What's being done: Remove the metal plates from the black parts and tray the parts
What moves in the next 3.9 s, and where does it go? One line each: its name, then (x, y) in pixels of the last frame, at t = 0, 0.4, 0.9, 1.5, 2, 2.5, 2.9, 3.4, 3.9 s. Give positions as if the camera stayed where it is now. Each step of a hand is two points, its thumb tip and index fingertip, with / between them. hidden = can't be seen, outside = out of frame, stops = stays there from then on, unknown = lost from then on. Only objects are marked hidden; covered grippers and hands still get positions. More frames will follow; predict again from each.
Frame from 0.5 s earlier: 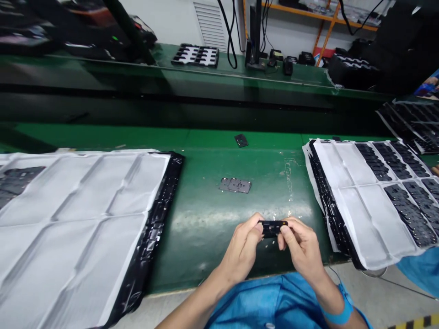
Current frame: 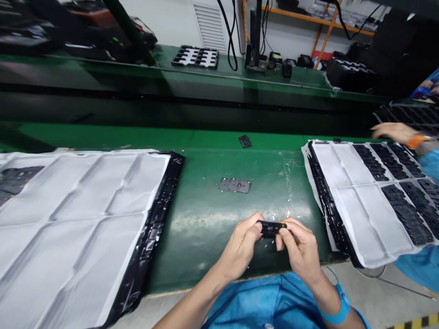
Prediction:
small black plastic part with cutouts: (272, 229) (271, 230) (273, 228) (276, 220) (274, 225) (276, 228) (275, 229) (275, 231) (271, 231)
left hand: (259, 221)/(258, 237) (258, 223)/(257, 237) (261, 226)/(261, 239) (252, 229)/(262, 227) (273, 224)/(275, 228) (276, 229)/(276, 231) (273, 230)/(277, 233) (273, 234)/(277, 238) (268, 226)/(272, 235)
right hand: (282, 228)/(280, 250) (281, 229)/(279, 250) (282, 225)/(280, 247) (285, 220)/(282, 230) (285, 222)/(278, 216) (287, 223)/(278, 225) (287, 224)/(277, 226) (286, 222)/(278, 229) (281, 224)/(273, 229)

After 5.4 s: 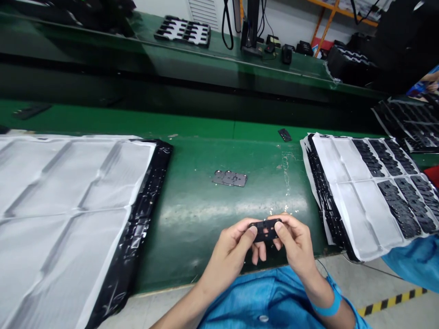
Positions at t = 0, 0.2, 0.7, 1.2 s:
small black plastic part with cutouts: (265, 230) (266, 230) (260, 229) (247, 226)
left hand: (261, 226)/(268, 230) (262, 227)/(269, 231) (257, 223)/(260, 230) (240, 214)/(239, 222)
right hand: (276, 222)/(267, 224) (276, 219)/(269, 227) (270, 216)/(264, 226) (259, 224)/(253, 221)

